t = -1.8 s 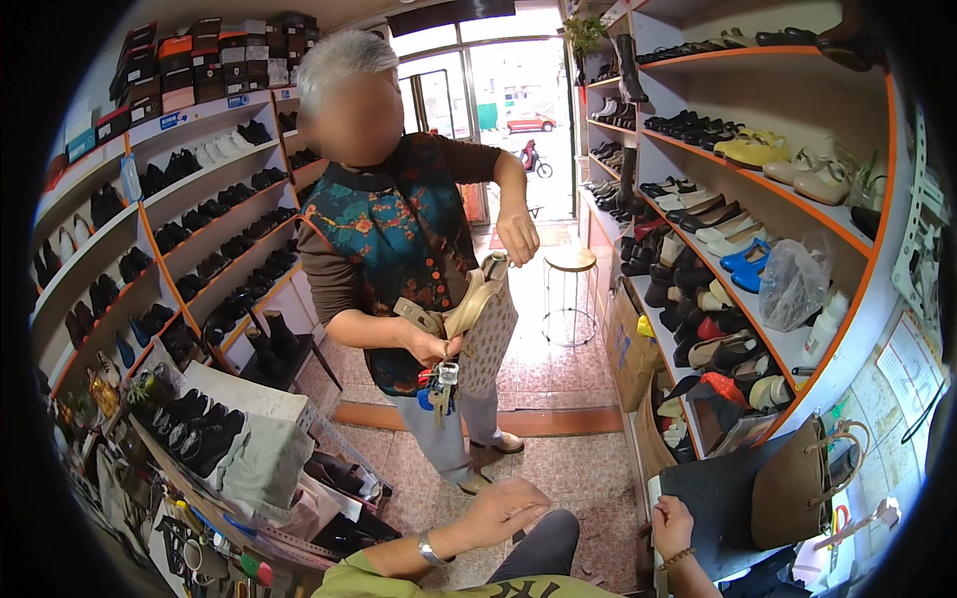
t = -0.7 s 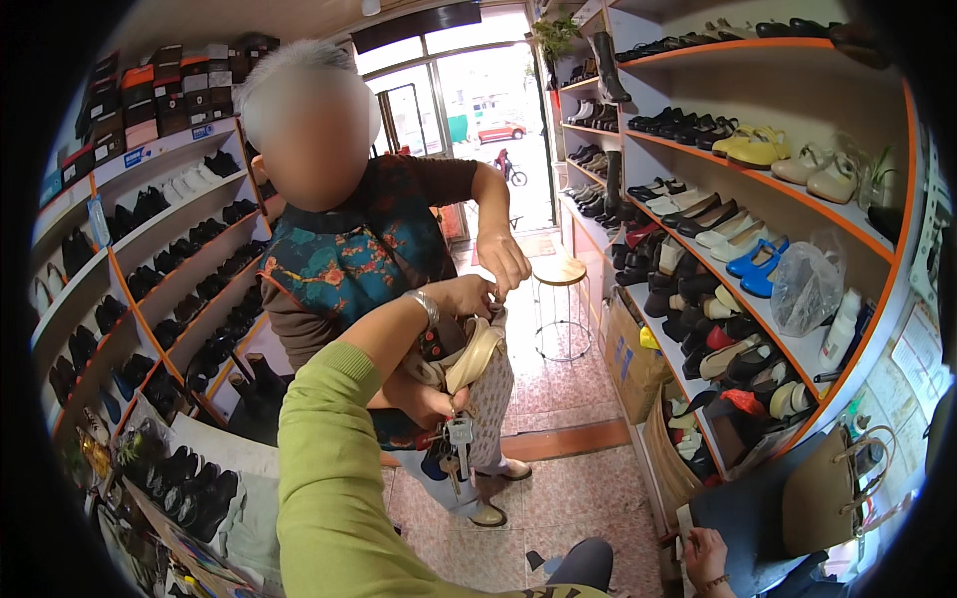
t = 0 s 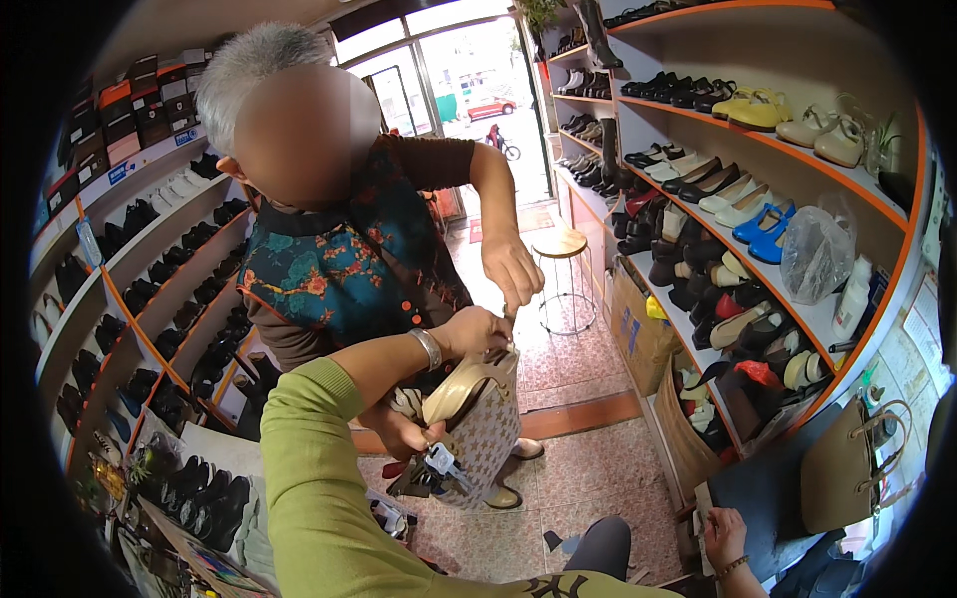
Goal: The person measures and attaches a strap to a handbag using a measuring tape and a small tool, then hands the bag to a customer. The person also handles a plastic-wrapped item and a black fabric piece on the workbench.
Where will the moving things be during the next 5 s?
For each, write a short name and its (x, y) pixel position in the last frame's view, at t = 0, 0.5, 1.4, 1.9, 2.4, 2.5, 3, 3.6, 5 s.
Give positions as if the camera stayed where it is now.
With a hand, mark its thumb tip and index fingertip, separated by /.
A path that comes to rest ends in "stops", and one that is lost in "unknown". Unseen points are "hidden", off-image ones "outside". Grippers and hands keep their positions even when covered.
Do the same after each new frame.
beige patterned handbag: (478, 422) (470, 400) (468, 384) (467, 378) (464, 373) (463, 374) (461, 377) (463, 369) (456, 374)
left hand: (503, 343)/(503, 339) (478, 299)/(476, 305) (474, 280)/(471, 282) (469, 270)/(466, 269) (460, 262)/(461, 263) stops

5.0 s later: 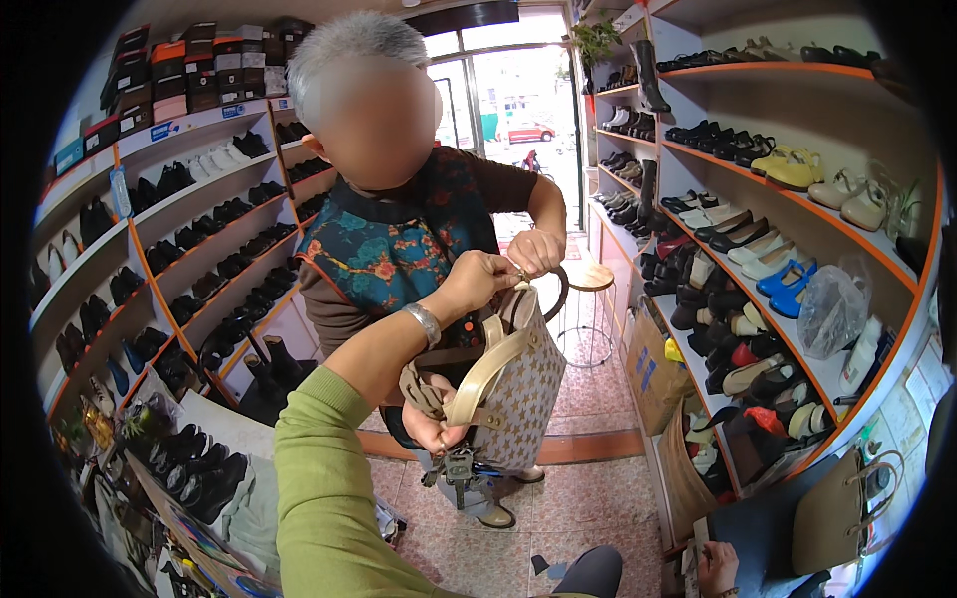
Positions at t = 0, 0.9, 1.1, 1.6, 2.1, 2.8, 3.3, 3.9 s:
beige patterned handbag: (513, 381) (565, 405) stops
left hand: (516, 279)/(513, 279) (507, 269)/(509, 259) (476, 248)/(480, 244) (586, 569)/(579, 563) (609, 582)/(596, 581) stops
right hand: (703, 553)/(705, 546) (701, 558)/(704, 549) (700, 558)/(705, 549) (692, 562)/(697, 552) stops

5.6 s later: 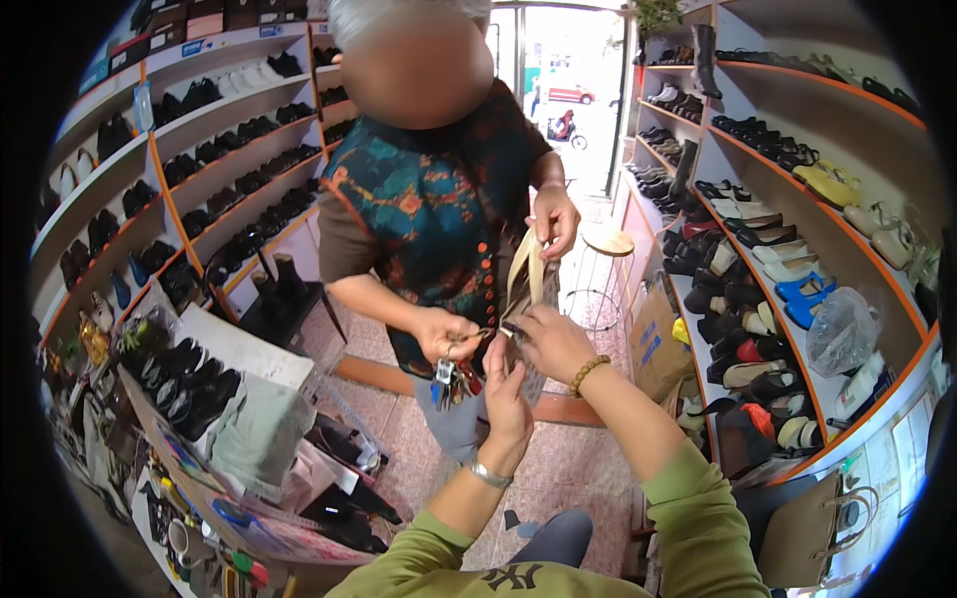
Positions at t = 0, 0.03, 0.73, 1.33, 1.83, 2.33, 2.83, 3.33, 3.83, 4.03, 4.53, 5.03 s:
beige patterned handbag: (529, 329) (535, 322) (521, 308) (518, 313) (510, 313) (498, 314) (507, 310) (523, 302) (587, 353) stops
left hand: (521, 364)/(502, 332) (522, 364)/(503, 332) (537, 367)/(504, 329) (525, 360)/(501, 331) (520, 355)/(496, 335) (522, 353)/(496, 334) (548, 347)/(508, 324) (558, 345)/(522, 316) (571, 560)/(584, 550) (543, 569)/(552, 568) outside/(589, 595) (572, 576)/(577, 565)
right hand: (526, 345)/(515, 319) (527, 344)/(518, 319) (506, 327)/(509, 318) (506, 329)/(509, 324) (501, 338)/(507, 335) (501, 336)/(508, 335) (515, 332)/(522, 328) (524, 319)/(523, 310) (593, 483)/(598, 461) (604, 553)/(607, 539) outside/(626, 594) outside

